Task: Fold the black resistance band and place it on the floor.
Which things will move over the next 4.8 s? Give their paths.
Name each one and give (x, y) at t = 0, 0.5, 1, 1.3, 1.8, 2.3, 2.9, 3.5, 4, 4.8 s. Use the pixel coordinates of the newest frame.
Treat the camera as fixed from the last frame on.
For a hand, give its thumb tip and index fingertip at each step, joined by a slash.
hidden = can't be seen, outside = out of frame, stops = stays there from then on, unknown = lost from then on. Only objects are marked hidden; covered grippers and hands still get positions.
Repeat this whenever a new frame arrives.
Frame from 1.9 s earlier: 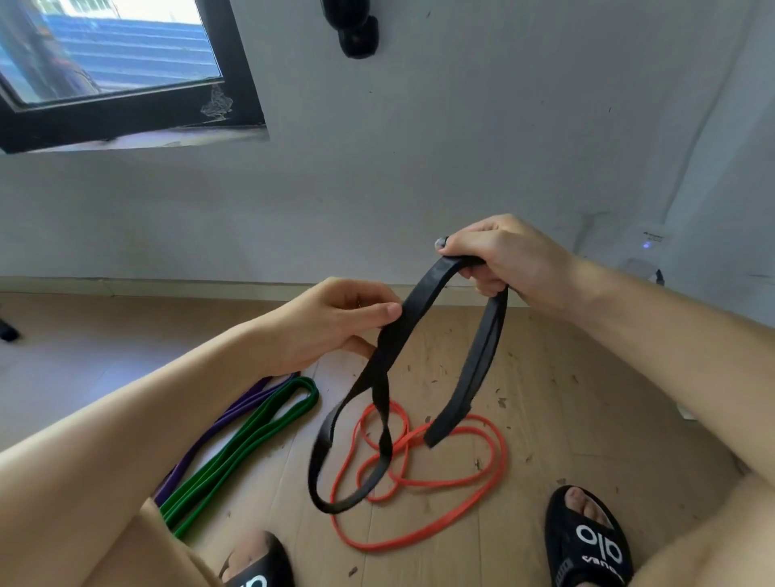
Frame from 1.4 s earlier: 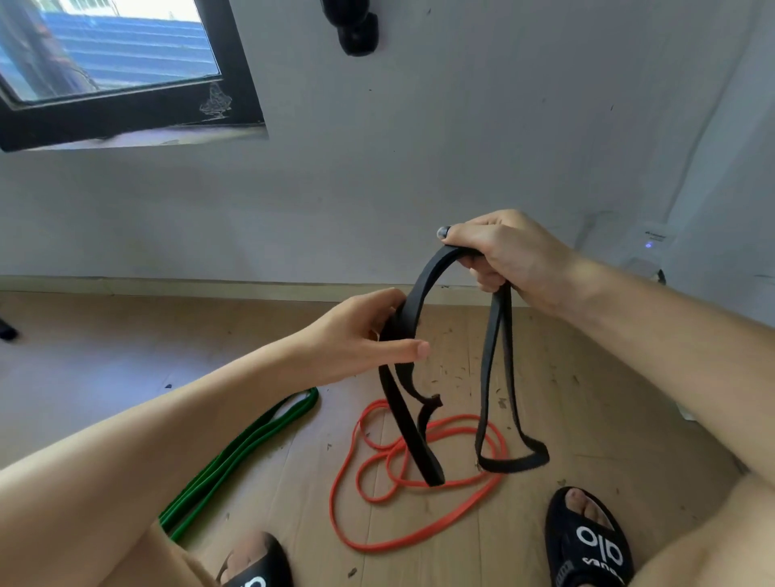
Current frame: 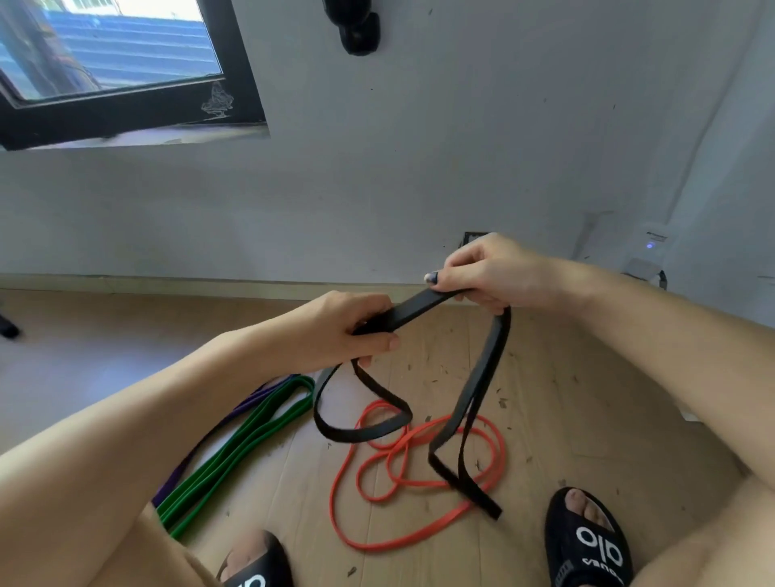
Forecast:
black resistance band: (418, 305) (405, 310) (413, 300) (399, 284) (414, 295) (400, 290) (393, 298) (434, 313) (431, 320) (391, 325)
left hand: (397, 336)/(382, 338) (393, 336)/(374, 334) (318, 341)/(310, 339) (383, 345)/(388, 330) (376, 324)/(361, 331) (400, 322)/(398, 323) (435, 330)/(438, 318) (435, 338)/(442, 318) (442, 349)/(434, 344) (399, 338)/(380, 352)
right hand: (423, 280)/(449, 304) (402, 287)/(437, 317) (451, 315)/(445, 305) (392, 299)/(382, 289) (446, 309)/(438, 297) (409, 296)/(397, 274) (387, 256)/(395, 249) (380, 239)/(395, 230) (386, 220)/(409, 212) (495, 258)/(492, 264)

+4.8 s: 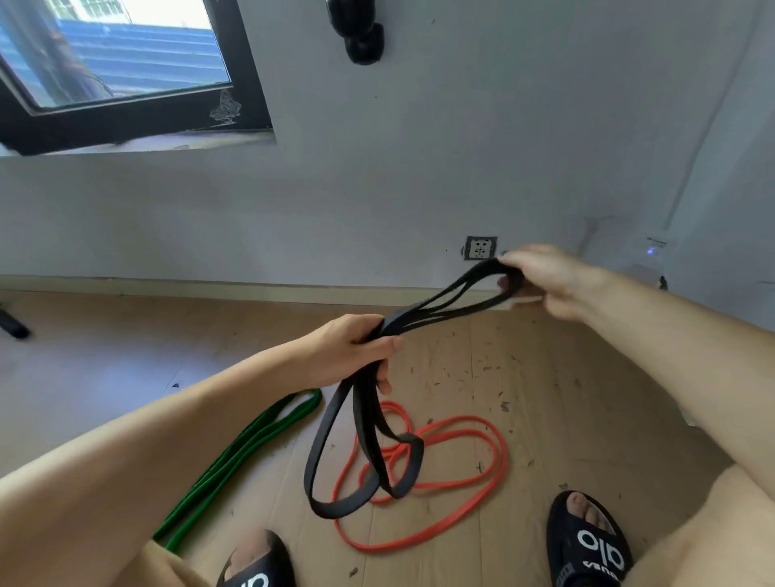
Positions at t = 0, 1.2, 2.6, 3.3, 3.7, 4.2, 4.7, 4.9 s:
black resistance band: (394, 327) (129, 417) (189, 461) (190, 461) (190, 455) (194, 454) (269, 475) (269, 475)
left hand: (401, 340)/(382, 353) (165, 458)/(172, 458) (206, 580)/(172, 558) outside outside outside (226, 534)/(219, 509) (281, 485)/(277, 465)
right hand: (496, 262)/(492, 268) (317, 381)/(319, 379) (299, 457)/(281, 439) (302, 443)/(292, 431) (303, 443)/(294, 432) (297, 438)/(284, 442) (311, 474)/(307, 469) (349, 505)/(333, 489)

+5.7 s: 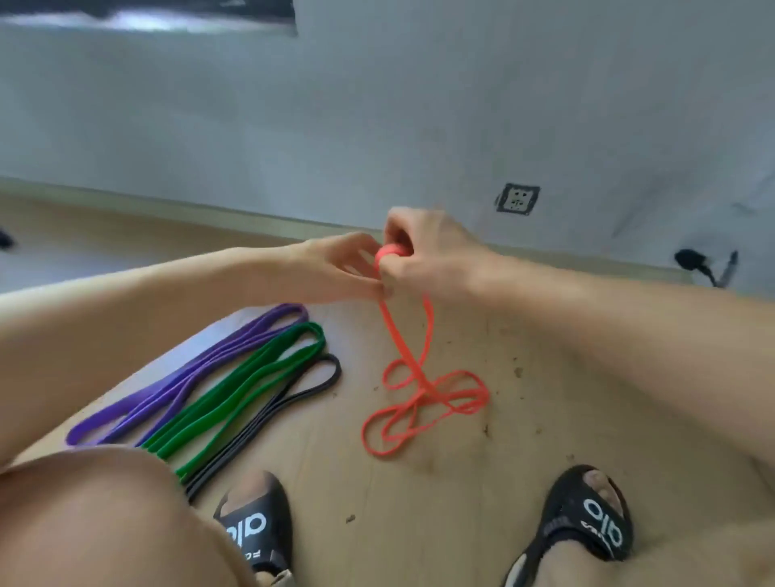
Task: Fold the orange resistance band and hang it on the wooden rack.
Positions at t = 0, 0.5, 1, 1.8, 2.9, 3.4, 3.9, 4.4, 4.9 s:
orange resistance band: (415, 369) (453, 414) (443, 349) (470, 367) (439, 324) (390, 340) (424, 362) (405, 336) (402, 339)
left hand: (393, 297)/(393, 269) (448, 262)/(440, 263) (466, 262)/(459, 257) (449, 235)/(459, 244) (469, 247)/(454, 251) (440, 205)/(429, 242) (469, 239)/(452, 266) (449, 232)/(444, 267) (444, 222)/(435, 266)
right hand: (384, 253)/(388, 251) (462, 238)/(458, 229) (481, 242)/(475, 214) (492, 201)/(485, 193) (491, 176)/(494, 152) (504, 203)/(515, 169) (429, 189)/(435, 228) (490, 183)/(500, 202) (430, 186)/(442, 208)

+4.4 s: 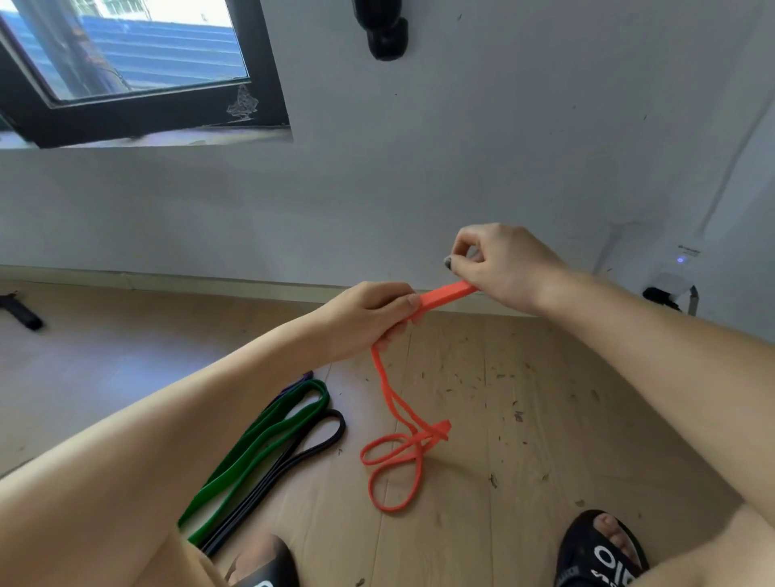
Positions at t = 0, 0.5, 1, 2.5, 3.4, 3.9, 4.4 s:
orange resistance band: (387, 387) (381, 390) (358, 379) (346, 353) (405, 301) (414, 306) (408, 308)
left hand: (414, 297)/(413, 325) (406, 290)/(403, 326) (406, 286)/(398, 325) (381, 286)/(375, 320) (397, 290)/(388, 321) (406, 302)/(411, 329) (397, 301)/(385, 335)
right hand: (445, 255)/(455, 268) (392, 264)/(405, 279) (415, 256)/(406, 282) (438, 228)/(479, 264) (432, 267)/(433, 305) (405, 285)/(430, 313) (408, 278)/(445, 312)

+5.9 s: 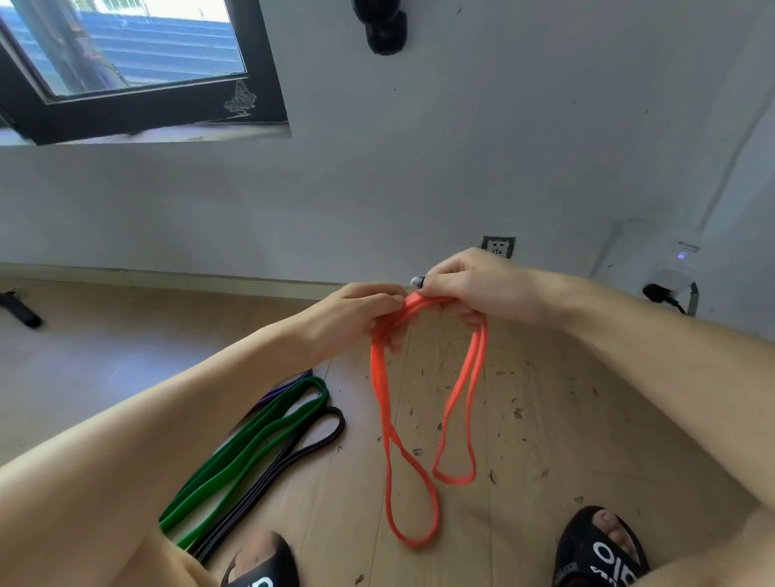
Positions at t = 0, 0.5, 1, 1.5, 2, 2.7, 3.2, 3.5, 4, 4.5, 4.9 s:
orange resistance band: (418, 303) (416, 298) (416, 308) (416, 295) (415, 310) (434, 298) (442, 306) (438, 292) (433, 286) (443, 280) (451, 284)
left hand: (404, 299)/(408, 321) (403, 303)/(406, 310) (405, 308)/(405, 313) (405, 281)/(404, 318) (398, 297)/(402, 330) (396, 302)/(404, 318) (398, 313)/(401, 313) (393, 309)/(398, 319) (395, 305)/(395, 316) (387, 316)/(393, 319) (386, 319)/(384, 294)
right hand: (410, 282)/(441, 314) (419, 274)/(451, 301) (407, 279)/(443, 314) (406, 271)/(434, 314) (402, 288)/(444, 319) (417, 278)/(445, 312) (415, 282)/(446, 318) (426, 273)/(460, 304) (419, 269)/(451, 289) (438, 262)/(465, 284) (449, 267)/(461, 292)

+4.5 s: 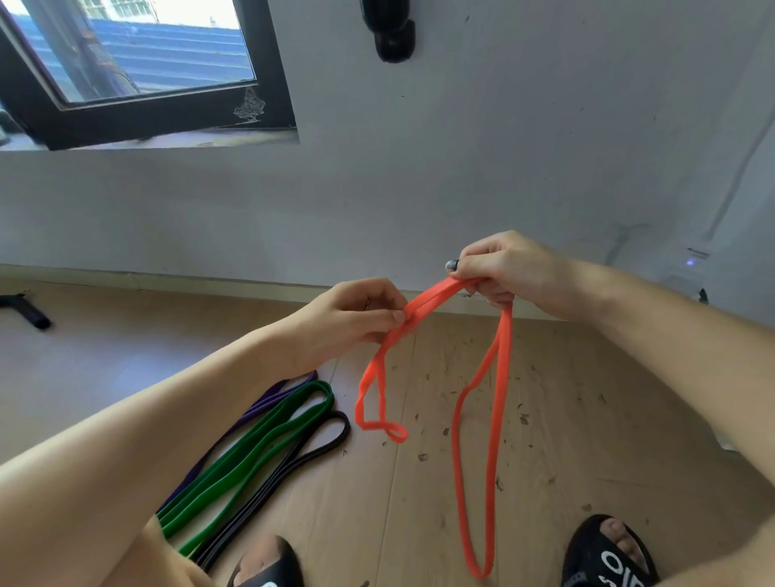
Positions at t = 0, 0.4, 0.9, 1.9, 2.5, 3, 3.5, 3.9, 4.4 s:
orange resistance band: (452, 287) (460, 290) (493, 321) (489, 340) (510, 335) (508, 340) (488, 346) (497, 348) (477, 367)
left hand: (395, 321)/(401, 325) (394, 325)/(392, 299) (411, 334)/(404, 317) (416, 348)/(399, 322) (410, 314)/(408, 315) (404, 315)/(387, 299) (391, 342)/(393, 329) (383, 319)/(385, 317) (404, 318)/(394, 304)
right hand: (447, 269)/(474, 290) (458, 274)/(470, 298) (431, 269)/(449, 294) (422, 289)/(433, 315) (446, 282)/(459, 306) (446, 289)/(455, 311) (427, 305)/(439, 321) (437, 304)/(444, 317) (419, 304)/(417, 324)

